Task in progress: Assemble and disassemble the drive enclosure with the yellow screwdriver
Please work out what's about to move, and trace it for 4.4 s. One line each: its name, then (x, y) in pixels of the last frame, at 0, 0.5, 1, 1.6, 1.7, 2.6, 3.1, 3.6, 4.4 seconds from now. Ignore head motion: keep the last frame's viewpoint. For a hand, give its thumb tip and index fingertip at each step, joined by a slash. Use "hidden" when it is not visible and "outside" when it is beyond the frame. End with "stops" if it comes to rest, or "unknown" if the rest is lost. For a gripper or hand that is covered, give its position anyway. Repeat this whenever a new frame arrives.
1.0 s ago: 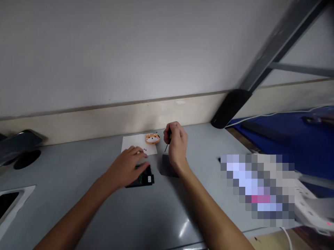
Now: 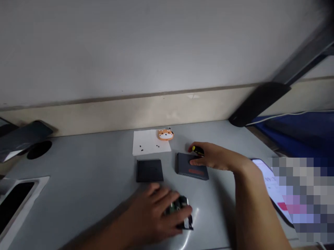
black and yellow screwdriver: (199, 151) (184, 150) (180, 151) (172, 149) (172, 149) (172, 148) (176, 147) (183, 147) (169, 146)
green circuit board: (179, 210) (177, 206) (173, 200) stops
dark enclosure cover with red label: (192, 167) (179, 164) (175, 164) (172, 163) (173, 163) (172, 164) (176, 163) (185, 161) (181, 164)
left hand: (183, 225)/(187, 204) (182, 226)/(181, 199) (165, 192)/(171, 185) (141, 163)/(146, 163) (142, 163)/(146, 163) (159, 186)/(159, 180) (153, 175)/(156, 171) (138, 157)/(142, 152) (135, 154)/(139, 145)
right hand: (192, 162)/(189, 155) (181, 161)/(175, 153) (178, 160)/(170, 150) (168, 150)/(160, 142) (167, 151)/(160, 141) (168, 156)/(160, 141) (174, 155)/(164, 141) (183, 153)/(172, 149) (162, 147)/(162, 144)

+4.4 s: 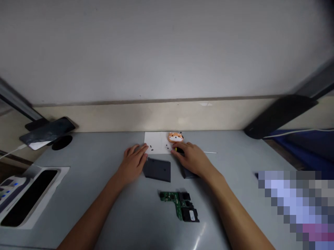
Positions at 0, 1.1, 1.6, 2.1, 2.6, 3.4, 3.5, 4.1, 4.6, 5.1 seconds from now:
black and yellow screwdriver: (180, 151) hidden hidden hidden hidden (193, 157) (191, 158) (190, 159) (203, 206) (184, 179)
green circuit board: (182, 204) (182, 204) (182, 204) (182, 204) (182, 204) (182, 204) (182, 204) (182, 204) (181, 206) (171, 172)
left hand: (146, 155)/(149, 147) (157, 136)/(159, 136) (161, 133)/(160, 134) (160, 132)/(160, 133) (153, 131)/(153, 132) (150, 167)/(155, 162) (150, 166)/(154, 159) (145, 158)/(151, 151) (148, 166)/(153, 161) (146, 165)/(149, 161)
right hand: (173, 151)/(173, 148) (177, 146)/(174, 152) (176, 147)/(175, 154) (176, 147)/(174, 151) (176, 147)/(174, 153) (192, 168)/(183, 155) (192, 168)/(181, 157) (190, 167)/(181, 157) (191, 206)/(184, 191) (176, 189)/(173, 177)

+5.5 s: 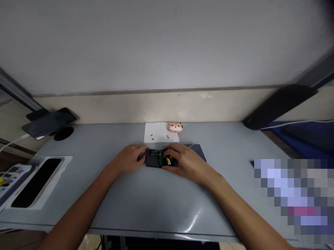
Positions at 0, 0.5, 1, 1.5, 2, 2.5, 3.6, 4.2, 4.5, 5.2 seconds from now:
black and yellow screwdriver: (173, 160) (171, 161) (172, 158) (229, 146) (190, 135) (187, 136) (190, 136) (187, 139) (186, 140) (191, 140)
small black screw: (168, 138) (168, 138) (168, 138) (168, 138) (168, 138) (169, 137) (163, 143) (158, 150) (157, 151) hidden
left hand: (145, 156)/(149, 152) (145, 155)/(147, 156) (146, 155)/(148, 156) (160, 162)/(166, 147) (162, 166)/(168, 152) (162, 166)/(168, 152) (162, 167)/(169, 155) (156, 151)/(158, 151) (154, 150)/(157, 151) (159, 157)/(163, 158)
right hand: (164, 166)/(163, 159) (163, 169)/(163, 159) (167, 163)/(163, 155) (242, 145)/(224, 139) (192, 132)/(188, 132) (189, 133)/(186, 133) (202, 126)/(191, 134) (197, 128)/(187, 136) (194, 130)/(185, 138) (191, 138)/(189, 135)

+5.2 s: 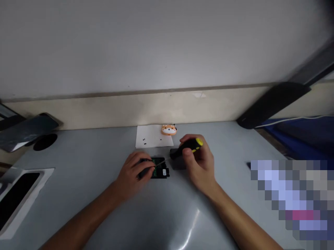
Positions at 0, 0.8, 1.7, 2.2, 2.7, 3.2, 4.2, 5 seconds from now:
black and yellow screwdriver: (184, 149) (180, 149) (177, 150) (173, 151) (169, 158) (167, 156) (181, 150) (179, 150)
left hand: (151, 166)/(155, 167) (157, 174)/(160, 158) (156, 174)/(161, 159) (157, 174)/(161, 161) (158, 175)/(161, 162) (158, 175)/(161, 167) stops
right hand: (184, 146)/(181, 142) (172, 150)/(175, 147) (169, 151)/(172, 147) (166, 154)/(165, 151) (161, 160)/(161, 160) (162, 161)/(160, 160) (174, 147)/(172, 146) (184, 138)/(171, 142)

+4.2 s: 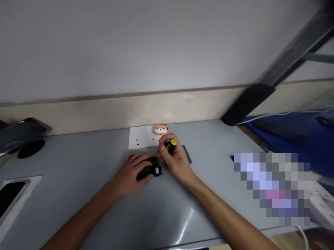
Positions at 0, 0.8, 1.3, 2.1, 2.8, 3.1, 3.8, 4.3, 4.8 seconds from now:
black and yellow screwdriver: (170, 146) (168, 146) (165, 154) (165, 147) (167, 144) (164, 149) (164, 147) (161, 148) (165, 143)
right hand: (163, 144)/(161, 143) (172, 135)/(160, 139) (169, 144)/(171, 152) (171, 133)/(167, 145) (172, 128)/(159, 139) (169, 138)/(169, 145) (165, 136)/(167, 143) (165, 137)/(163, 143) (169, 132)/(161, 137)

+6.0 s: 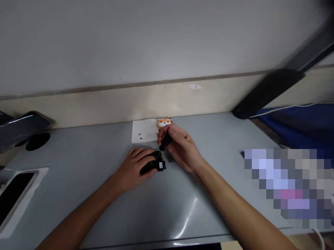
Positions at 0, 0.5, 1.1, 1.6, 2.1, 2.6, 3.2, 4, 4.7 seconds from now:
black and yellow screwdriver: (166, 141) (168, 139) (165, 139) (169, 138) (175, 140) (173, 141) (171, 139) (177, 136) (166, 141)
right hand: (170, 126)/(164, 131) (175, 124)/(163, 127) (172, 126)/(160, 131) (174, 125)/(166, 130) (174, 125)/(169, 136) (167, 131)/(170, 137) (171, 127)/(172, 136) (173, 126)/(170, 134) (168, 131)/(163, 136)

